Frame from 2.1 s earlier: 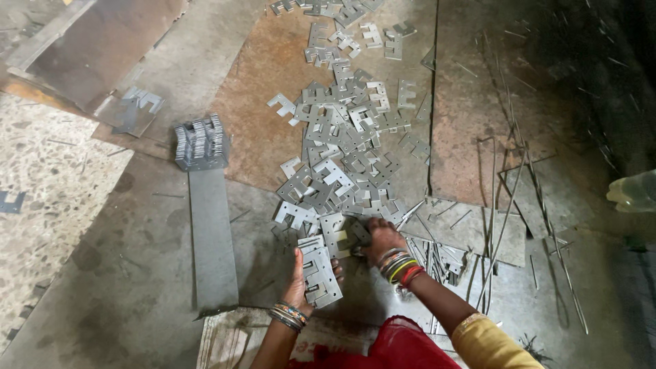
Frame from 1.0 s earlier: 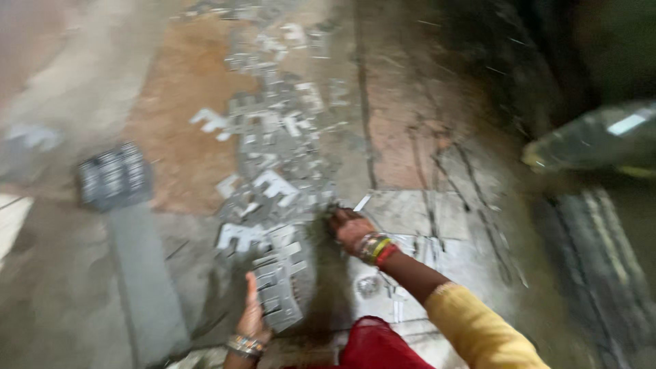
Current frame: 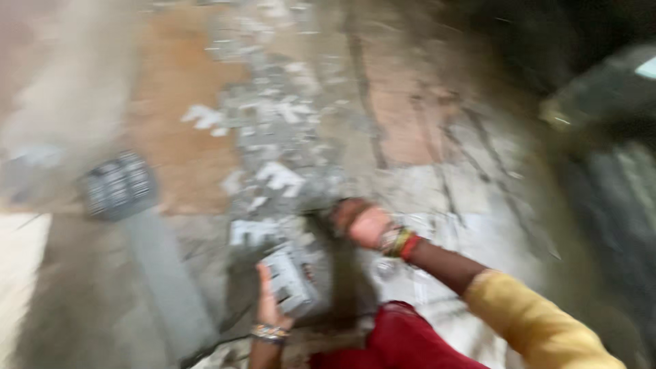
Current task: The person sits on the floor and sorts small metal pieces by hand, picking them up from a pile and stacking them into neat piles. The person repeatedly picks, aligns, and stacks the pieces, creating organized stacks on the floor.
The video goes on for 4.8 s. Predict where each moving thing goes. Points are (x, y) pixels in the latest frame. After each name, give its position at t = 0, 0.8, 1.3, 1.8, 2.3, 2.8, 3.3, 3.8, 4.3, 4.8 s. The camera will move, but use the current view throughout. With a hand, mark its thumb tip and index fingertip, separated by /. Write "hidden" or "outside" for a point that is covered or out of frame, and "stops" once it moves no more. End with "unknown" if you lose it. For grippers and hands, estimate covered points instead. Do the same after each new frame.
bundle of E-shaped metal plates: (288, 279) (253, 278) (239, 275) (238, 285) (238, 286) (231, 292) (232, 299) (227, 301) (248, 293) (241, 298)
left hand: (258, 267)/(290, 260) (217, 270)/(253, 258) (197, 276)/(239, 254) (219, 278)/(241, 267) (223, 281)/(241, 268) (213, 286)/(233, 275) (202, 288)/(228, 278) (189, 295)/(227, 277) (227, 286)/(247, 275) (214, 292)/(240, 283)
right hand: (345, 227)/(333, 217) (279, 180)/(288, 157) (278, 216)/(252, 208) (279, 200)/(258, 192) (268, 199)/(259, 193) (242, 238)/(236, 208) (240, 235)/(237, 205) (267, 216)/(236, 204) (280, 249)/(260, 251) (268, 263)/(257, 243)

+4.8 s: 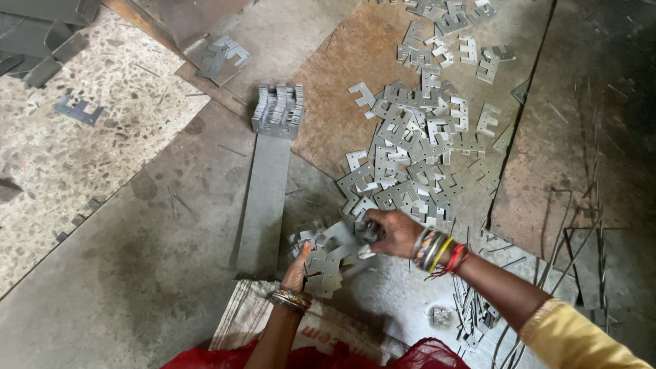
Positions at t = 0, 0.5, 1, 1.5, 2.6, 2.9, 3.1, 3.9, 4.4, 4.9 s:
bundle of E-shaped metal plates: (322, 262) (322, 261) (323, 261) (321, 272) (319, 262) (316, 267) (313, 264) (309, 268) (318, 266) (333, 273)
left hand: (307, 243)/(326, 250) (304, 244)/(321, 245) (305, 245)/(322, 246) (317, 256)/(328, 254) (305, 252)/(317, 250) (305, 256)/(313, 254) (305, 258)/(314, 255) (300, 256)/(311, 255) (307, 257)/(319, 257) (327, 257)/(340, 258)
right hand: (371, 247)/(368, 226) (370, 239)/(362, 225) (407, 197)/(394, 185) (373, 228)/(375, 202) (362, 232)/(369, 207) (364, 228)/(368, 203) (364, 234)/(370, 202) (369, 253)/(364, 226) (380, 252)/(375, 229) (427, 203)/(412, 196)

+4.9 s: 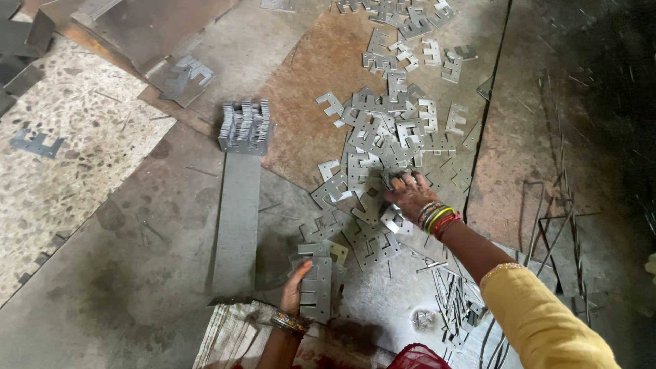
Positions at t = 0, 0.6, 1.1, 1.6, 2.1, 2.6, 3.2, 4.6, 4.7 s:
bundle of E-shaped metal plates: (315, 282) (340, 273) (334, 269) (336, 272) (342, 274) (353, 283) (365, 270) (293, 236) (276, 223)
left hand: (307, 267)/(321, 266) (326, 271)/(334, 270) (321, 267)/(330, 266) (329, 269)/(336, 264) (333, 266)/(343, 262) (343, 267)/(353, 269) (351, 254)/(364, 253) (300, 228)/(303, 219) (283, 230)/(275, 199)
right hand: (402, 204)/(388, 197) (384, 215)/(369, 201) (378, 229)/(374, 223) (397, 224)/(391, 216) (435, 209)/(428, 196) (417, 226)/(402, 198) (414, 224)/(434, 200) (326, 243)/(334, 213) (308, 234)/(316, 204)

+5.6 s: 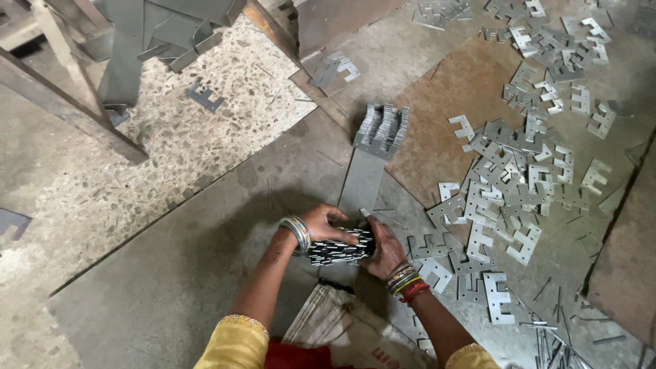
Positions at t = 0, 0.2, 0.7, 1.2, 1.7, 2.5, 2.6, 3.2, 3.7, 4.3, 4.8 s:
bundle of E-shaped metal plates: (340, 246) (341, 240) (345, 235) (342, 233) (345, 233) (344, 237) (345, 238) (351, 238) (356, 245) (362, 182) (369, 163)
left hand: (351, 242)/(342, 220) (322, 210)/(331, 218) (307, 191)/(335, 186) (314, 197)/(337, 194) (333, 251)/(318, 245) (328, 263)/(316, 246) (327, 264)/(313, 235) (344, 261)/(340, 210) (347, 267)/(340, 222) (361, 201)/(352, 159) (364, 179)/(347, 128)
right hand: (360, 258)/(368, 213) (359, 255)/(370, 211) (347, 261)/(375, 213) (350, 262)/(359, 211) (356, 259)/(365, 210) (363, 267)/(367, 212) (362, 268)/(367, 215) (344, 265)/(379, 224) (363, 274)/(385, 229) (388, 193)/(372, 168) (381, 197)/(402, 163)

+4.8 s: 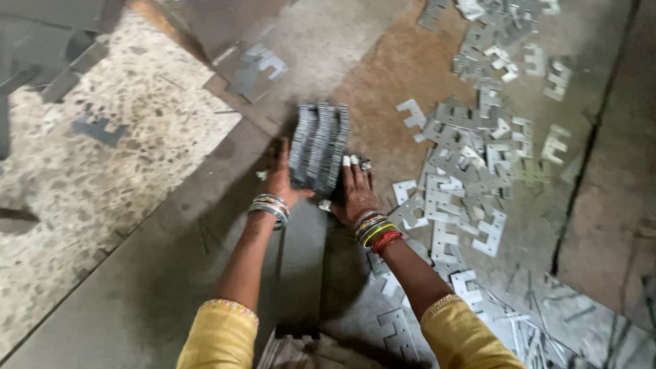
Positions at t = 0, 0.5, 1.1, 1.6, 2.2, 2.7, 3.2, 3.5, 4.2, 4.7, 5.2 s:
smaller bundle of E-shaped metal plates: hidden (416, 212) (430, 223) (433, 298) (404, 273) (391, 280) (368, 256) (373, 252) (380, 269) (376, 271) (366, 255)
left hand: (311, 192)/(281, 137) (412, 226)/(402, 210) (435, 224)/(426, 211) (445, 297)/(449, 282) (414, 267)/(412, 257) (400, 266)/(399, 259) (377, 243)/(371, 232) (380, 238)/(371, 227) (378, 242)/(385, 245) (377, 245)/(387, 251) (358, 246)/(365, 241)
right hand: (334, 206)/(352, 165) (490, 289)/(503, 274) (504, 301)/(506, 290) (492, 296)/(490, 283) (453, 319)/(454, 287) (444, 230)/(458, 217) (436, 219)/(436, 210) (413, 232)/(418, 218) (444, 241)/(470, 230) (450, 285)/(440, 259) (439, 288)/(435, 264)

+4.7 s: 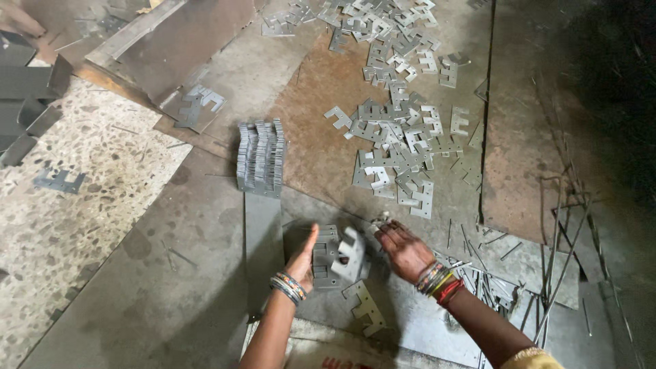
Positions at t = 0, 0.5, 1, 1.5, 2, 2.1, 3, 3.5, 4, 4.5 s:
smaller bundle of E-shaped metal plates: (326, 256) (313, 243) (306, 258) (303, 256) (313, 263) (313, 261) (255, 262) (271, 259) (329, 262) (376, 273)
left hand: (319, 231)/(333, 237) (302, 236)/(311, 233) (291, 233)/(317, 241) (292, 236)/(309, 239) (295, 234)/(322, 243) (296, 233)/(322, 242) (234, 241)/(261, 241) (254, 236)/(280, 237) (347, 260)/(344, 248) (364, 284)/(363, 257)
right hand: (390, 249)/(375, 229) (377, 251)/(366, 230) (349, 239)/(342, 223) (342, 264)/(344, 235) (356, 302)/(373, 274) (358, 316)/(366, 272) (311, 228)/(321, 195) (368, 270)/(366, 255) (382, 331)/(366, 305) (384, 283)/(392, 254)

